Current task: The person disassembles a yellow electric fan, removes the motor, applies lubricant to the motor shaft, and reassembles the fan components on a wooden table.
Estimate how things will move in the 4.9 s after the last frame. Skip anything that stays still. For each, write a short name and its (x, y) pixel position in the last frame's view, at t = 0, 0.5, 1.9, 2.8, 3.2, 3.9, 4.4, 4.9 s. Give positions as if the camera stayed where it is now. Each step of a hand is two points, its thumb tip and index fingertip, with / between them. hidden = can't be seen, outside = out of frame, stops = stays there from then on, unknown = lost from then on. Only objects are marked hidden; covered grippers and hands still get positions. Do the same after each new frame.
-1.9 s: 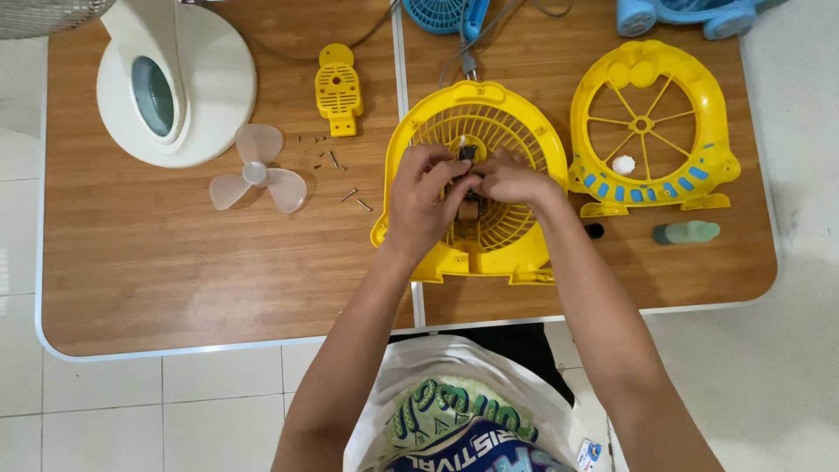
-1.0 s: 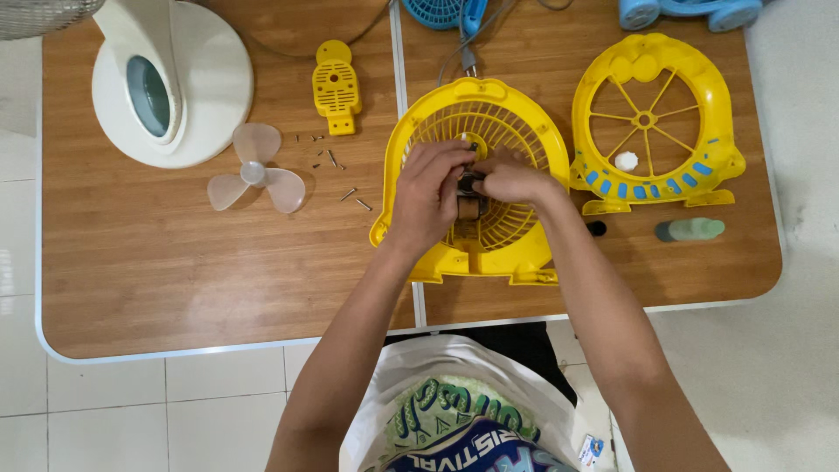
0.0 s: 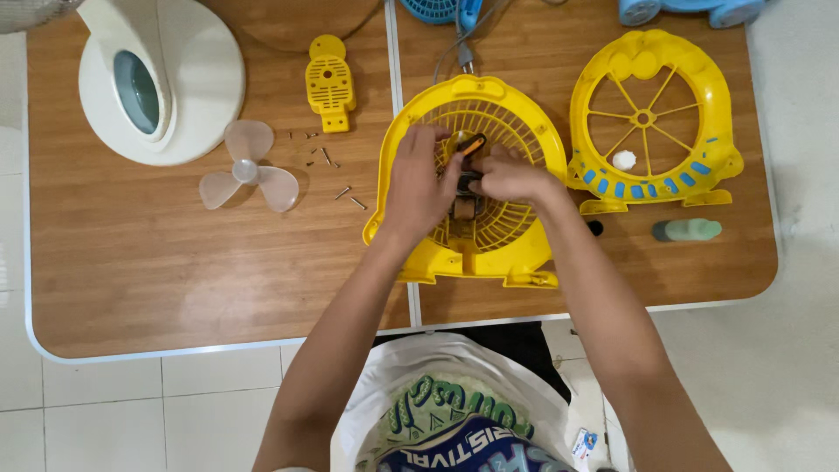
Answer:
black and orange screwdriver: (468, 147) (478, 151) (463, 160) (463, 168) (459, 172) (468, 170) (470, 175) (456, 183)
left hand: (457, 162)/(446, 142) (462, 159)/(460, 149) (454, 178)/(461, 144) (467, 178)/(459, 156) (470, 182)/(452, 169) (465, 185)/(469, 156) (472, 187)/(462, 167) (469, 193)/(469, 167)
right hand: (473, 189)/(466, 171) (473, 191)/(471, 178) (475, 155)/(459, 138) (460, 171)/(475, 165) (459, 178)/(447, 159) (453, 174)/(476, 171) (476, 180)/(463, 164) (482, 185)/(474, 161)

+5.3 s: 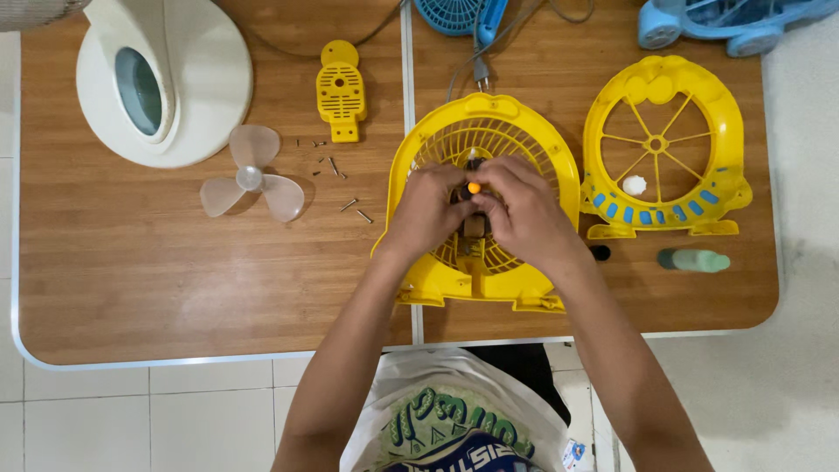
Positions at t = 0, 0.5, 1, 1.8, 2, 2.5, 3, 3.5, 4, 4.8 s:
right hand: (476, 195)/(476, 178) (465, 183)/(487, 176) (474, 185)/(481, 176) (480, 187)/(475, 174) (466, 182)/(488, 171) (492, 188)/(469, 169) (457, 179)/(475, 170) (478, 187)/(463, 171) (464, 184)/(476, 174) (491, 194)/(465, 168)

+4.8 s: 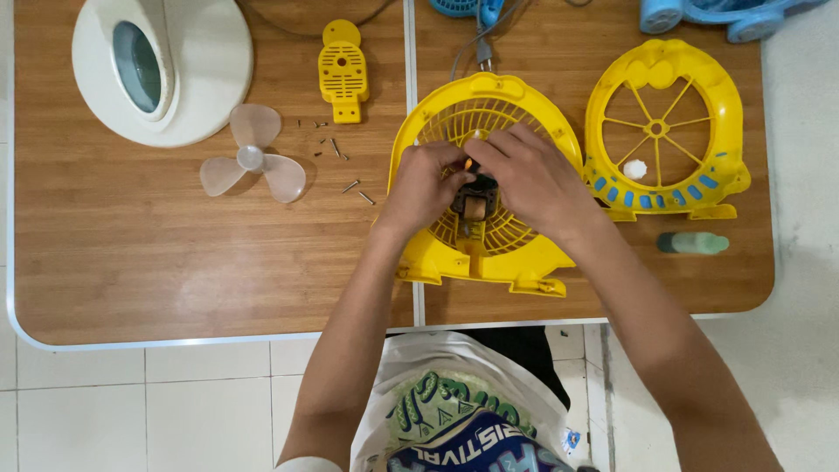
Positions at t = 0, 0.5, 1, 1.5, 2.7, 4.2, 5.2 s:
black and orange screwdriver: (471, 164) (469, 159) (469, 163) (472, 161) (469, 150) (284, 164) (485, 146)
long silver screw: (351, 186) (351, 186) (351, 186) (351, 186) (351, 186) hidden (512, 179)
left hand: (471, 177)/(470, 160) (468, 176)/(470, 164) (468, 178)/(472, 156) (472, 178)/(471, 151) (471, 167)/(471, 145) (296, 167)/(287, 160) (494, 156)/(484, 135)
right hand: (497, 173)/(472, 146) (463, 166)/(479, 152) (483, 167)/(462, 146) (489, 167)/(472, 148) (462, 155)/(473, 137) (344, 182)/(346, 173) (515, 189)/(521, 180)

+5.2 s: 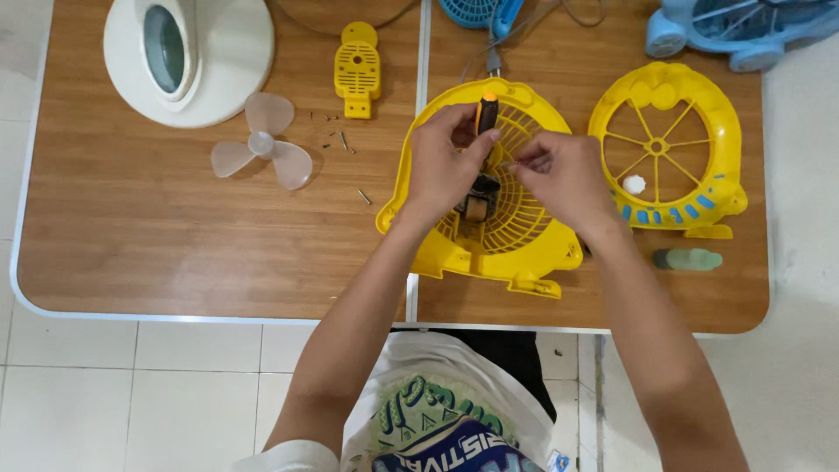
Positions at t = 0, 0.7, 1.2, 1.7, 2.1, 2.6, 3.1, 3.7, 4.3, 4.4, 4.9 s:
black and orange screwdriver: (486, 123) (481, 121) (485, 122) (520, 138) (526, 145) (526, 146) (527, 147) stops
yellow fan housing with motor: (482, 190) (482, 190) (482, 190) (485, 169) stops
long silver screw: (513, 163) (499, 178) (498, 177) hidden hidden hidden hidden hidden hidden hidden hidden
left hand: (494, 133)/(486, 113) (489, 133)/(478, 115) (492, 133)/(481, 114) (518, 154)/(527, 117) (520, 161)/(530, 127) (515, 160)/(531, 130) (513, 162)/(531, 130) (520, 165)/(527, 134) (527, 169)/(514, 146) stops
right hand: (514, 169)/(520, 161) (508, 182)/(505, 175) (508, 184)/(497, 174) (543, 140)/(541, 118) (536, 148)/(532, 124) (537, 148)/(530, 125) (541, 148)/(533, 129) (546, 150)/(532, 131) (537, 156)/(525, 135) stops

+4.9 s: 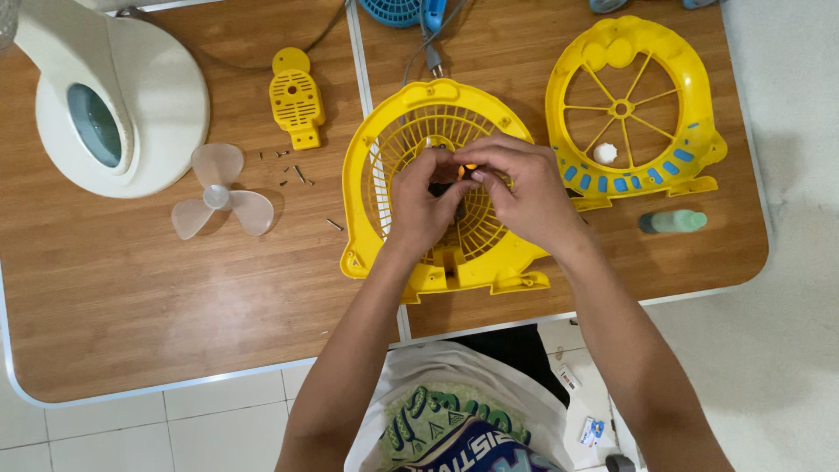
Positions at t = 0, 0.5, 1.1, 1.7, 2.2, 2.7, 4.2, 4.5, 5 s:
left hand: (475, 183)/(456, 161) (471, 185)/(460, 160) (464, 185)/(468, 156) (476, 180)/(464, 159) (475, 191)/(475, 158) (471, 179)/(463, 161) (473, 180)/(476, 158) (474, 185)/(467, 153) (467, 183)/(459, 160)
right hand: (478, 173)/(461, 157) (478, 181)/(463, 160) (475, 174)/(482, 157) (473, 177)/(458, 152) (478, 174)/(470, 157) (462, 171)/(479, 155) (477, 169)/(463, 153) (469, 174)/(487, 163) (465, 172)/(460, 155)

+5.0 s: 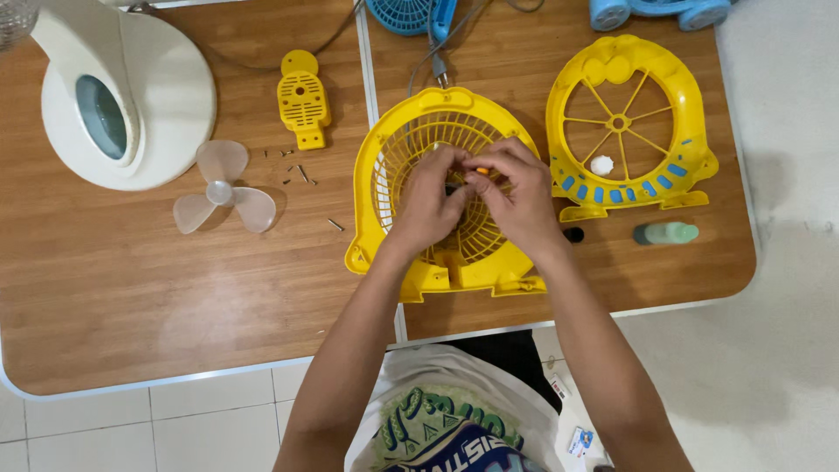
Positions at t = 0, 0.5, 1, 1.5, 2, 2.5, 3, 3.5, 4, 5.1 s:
right hand: (470, 176)/(466, 159) (475, 178)/(472, 165) (466, 172)/(495, 168) (481, 182)/(495, 170) (467, 177)/(481, 157) (479, 173)/(479, 165) (461, 175)/(485, 167) (477, 178)/(482, 163) (460, 178)/(477, 161) (459, 180)/(481, 168)

